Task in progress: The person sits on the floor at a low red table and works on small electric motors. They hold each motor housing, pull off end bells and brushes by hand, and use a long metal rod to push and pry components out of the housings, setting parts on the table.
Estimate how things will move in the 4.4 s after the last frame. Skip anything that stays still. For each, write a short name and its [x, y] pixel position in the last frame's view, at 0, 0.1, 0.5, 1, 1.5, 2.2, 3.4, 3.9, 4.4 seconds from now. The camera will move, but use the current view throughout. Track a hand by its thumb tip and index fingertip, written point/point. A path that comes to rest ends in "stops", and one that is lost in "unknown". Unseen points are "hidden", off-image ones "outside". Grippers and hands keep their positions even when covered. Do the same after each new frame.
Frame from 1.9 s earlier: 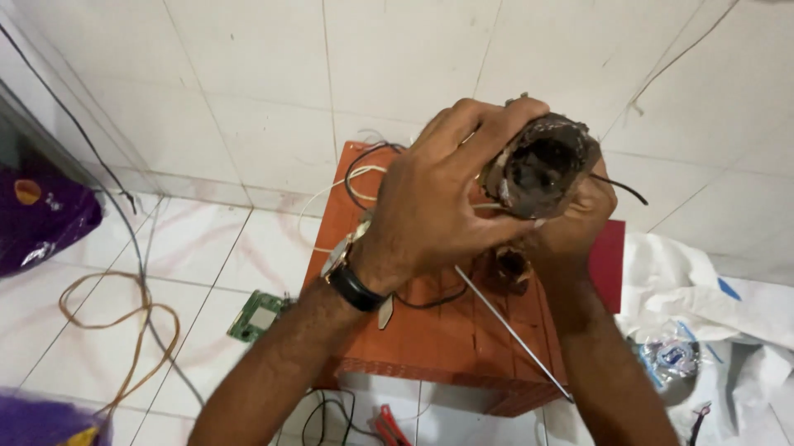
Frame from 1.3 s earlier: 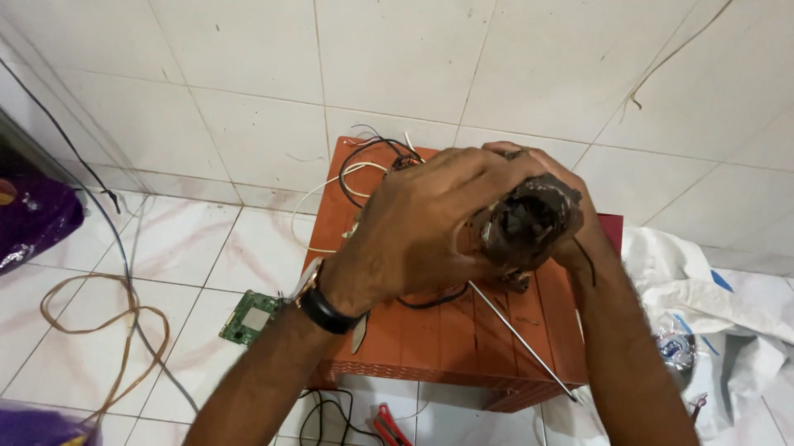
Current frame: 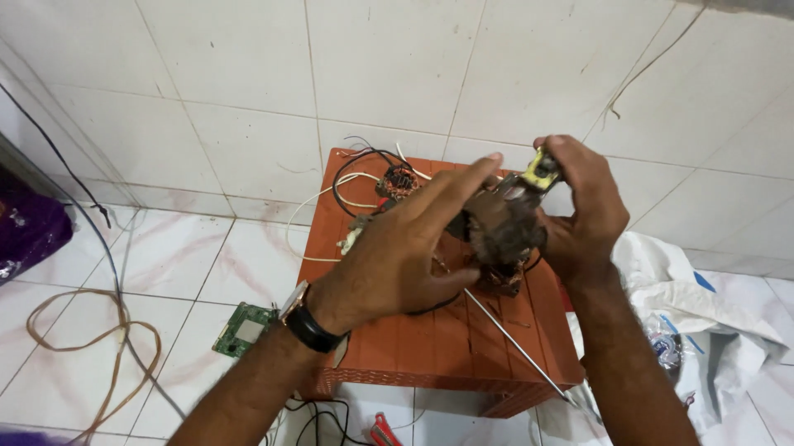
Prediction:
rusty electric motor: [506, 221] [496, 223] [464, 218] [448, 225] [441, 229] [454, 235] [443, 225] [447, 225] [443, 207]
left hand: [466, 278]/[493, 160] [490, 299]/[479, 148] [480, 264]/[458, 148] [455, 276]/[464, 167] [444, 284]/[460, 183] [422, 248]/[440, 200] [411, 191]/[424, 210] [431, 198]/[423, 216] [436, 207]/[440, 204]
right hand: [509, 183]/[550, 146] [503, 193]/[542, 147] [494, 195]/[513, 150] [478, 209]/[497, 159] [493, 232]/[480, 166] [479, 251]/[470, 180] [482, 249]/[454, 193] [487, 276]/[449, 207] [468, 225]/[463, 189]

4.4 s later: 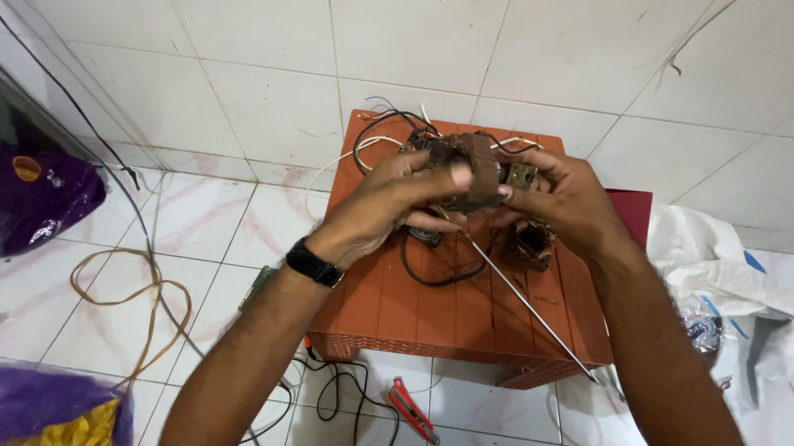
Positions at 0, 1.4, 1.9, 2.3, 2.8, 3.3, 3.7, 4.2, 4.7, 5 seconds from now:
rusty electric motor: [474, 173] [485, 175] [505, 175] [504, 175] [499, 169] [429, 216] [344, 231] [381, 266] [395, 276] [404, 276]
brass-coloured motor end bracket: hidden hidden hidden hidden hidden hidden [401, 204] [394, 195] [401, 186] [419, 184]
left hand: [467, 172]/[470, 170] [488, 214]/[466, 128] [466, 189]/[455, 169] [468, 188]/[462, 181] [467, 182]/[458, 183] [417, 196]/[405, 197] [345, 216]/[328, 217] [365, 254]/[357, 255] [383, 259]/[401, 255] [401, 261]/[416, 257]
right hand: [501, 195]/[496, 154] [489, 226]/[491, 146] [499, 225]/[504, 145] [486, 233]/[497, 143] [477, 232]/[505, 132] [488, 267]/[459, 197] [453, 238]/[445, 219] [405, 207]/[401, 187] [410, 182]/[401, 176] [438, 190]/[428, 179]

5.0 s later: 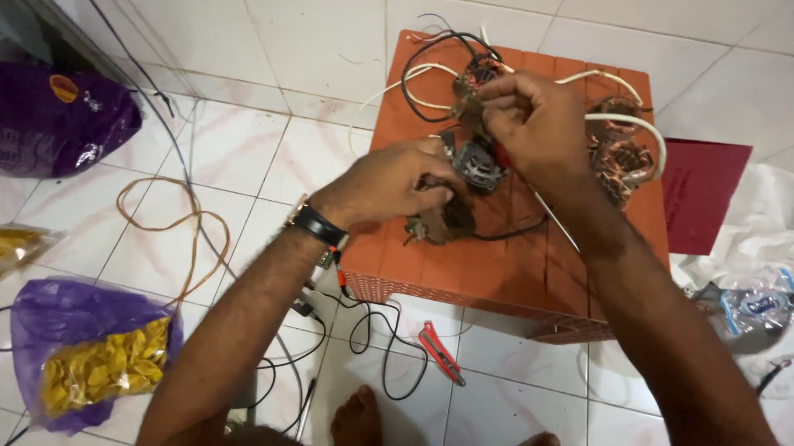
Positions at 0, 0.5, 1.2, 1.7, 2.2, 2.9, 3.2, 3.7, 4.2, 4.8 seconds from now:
rusty electric motor: [442, 214] [431, 204] [437, 196] [440, 197] [438, 195] [439, 197] [439, 197] [442, 196] [440, 196] [431, 193]
brass-coloured motor end bracket: [469, 105] [483, 177] [465, 179] [464, 182] [466, 179] [467, 176] [473, 173] [466, 177] [465, 182] [451, 172]
left hand: [439, 197]/[457, 194] [438, 174]/[449, 162] [436, 170]/[441, 163] [439, 168]/[443, 164] [440, 167]/[443, 163] [439, 169]/[443, 164] [441, 169]/[444, 165] [440, 167]/[441, 165] [439, 169]/[440, 165] [428, 161]/[432, 170]
right hand: [490, 116]/[480, 100] [495, 177]/[487, 155] [479, 204]/[477, 158] [470, 205]/[478, 164] [483, 190]/[485, 164] [473, 192]/[484, 168] [484, 185]/[494, 148] [482, 187]/[480, 166] [482, 197]/[470, 186] [443, 227]/[446, 183]

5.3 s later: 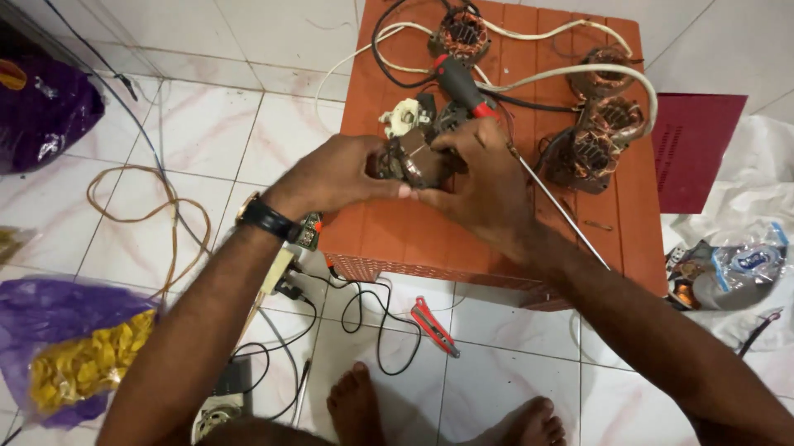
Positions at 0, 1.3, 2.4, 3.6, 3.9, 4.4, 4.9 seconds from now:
rusty electric motor: [414, 161] [404, 157] [406, 164] [410, 175] [403, 174] [403, 177] [401, 193]
left hand: [403, 191]/[384, 177] [384, 173]/[384, 127] [390, 146]/[402, 154] [399, 145]/[388, 133] [397, 137]/[391, 137] [405, 127]/[386, 145] [407, 154]/[402, 159]
right hand: [415, 194]/[435, 141] [439, 159]/[454, 176] [434, 164]/[466, 185] [454, 164]/[434, 171] [431, 195]/[418, 175] [417, 206]/[436, 174] [411, 232]/[432, 188]

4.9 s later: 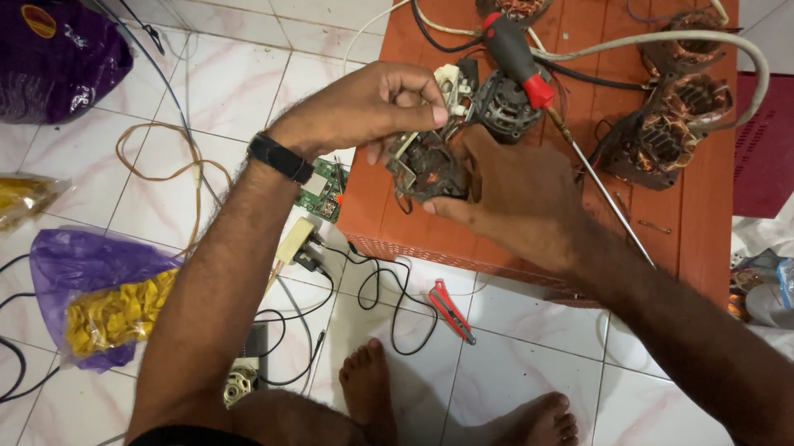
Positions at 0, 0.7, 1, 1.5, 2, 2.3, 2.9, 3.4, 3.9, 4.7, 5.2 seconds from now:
rusty electric motor: [431, 165] [440, 143] [441, 142] [455, 162] [477, 160] stops
brass-coloured motor end bracket: hidden hidden hidden [465, 125] [463, 120] [470, 120] [476, 117] [488, 127] [494, 136] [492, 123] [503, 150]
left hand: [441, 120]/[434, 127] [412, 130]/[447, 87] [421, 124]/[446, 85] [440, 106]/[450, 116] [437, 116]/[449, 107] [443, 115]/[458, 99] [451, 128]/[450, 105] [461, 133]/[471, 110] [442, 128]/[470, 92] [449, 151]/[470, 132] [471, 147]/[489, 150]
right hand: [439, 210]/[466, 162] [469, 158]/[469, 150] [479, 151]/[480, 164] [515, 150]/[487, 117] [502, 150]/[496, 129] [507, 146]/[499, 141] [518, 129]/[507, 121] [508, 175]/[520, 134] [518, 173]/[516, 139] [526, 123]/[509, 94] [515, 100]/[501, 91]

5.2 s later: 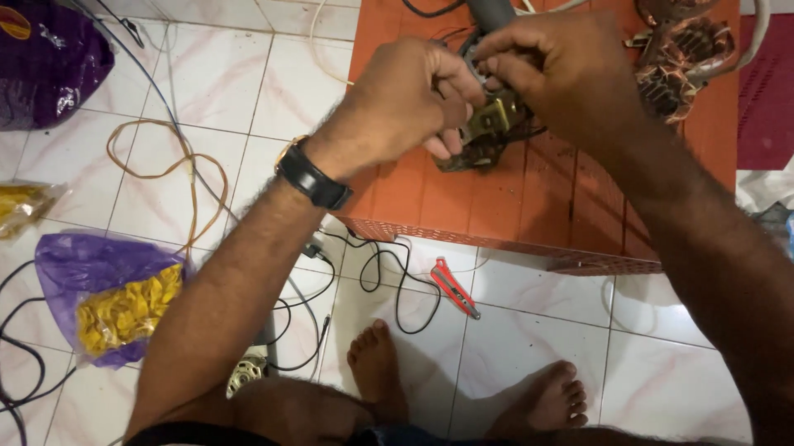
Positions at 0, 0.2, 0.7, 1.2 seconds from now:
left hand: [456, 115]/[476, 117] [454, 111]/[473, 110] [453, 122]/[478, 108] [437, 152]/[501, 84]
right hand: [501, 61]/[485, 53] [500, 56]/[486, 49] [485, 51]/[465, 39] [481, 53]/[466, 45]

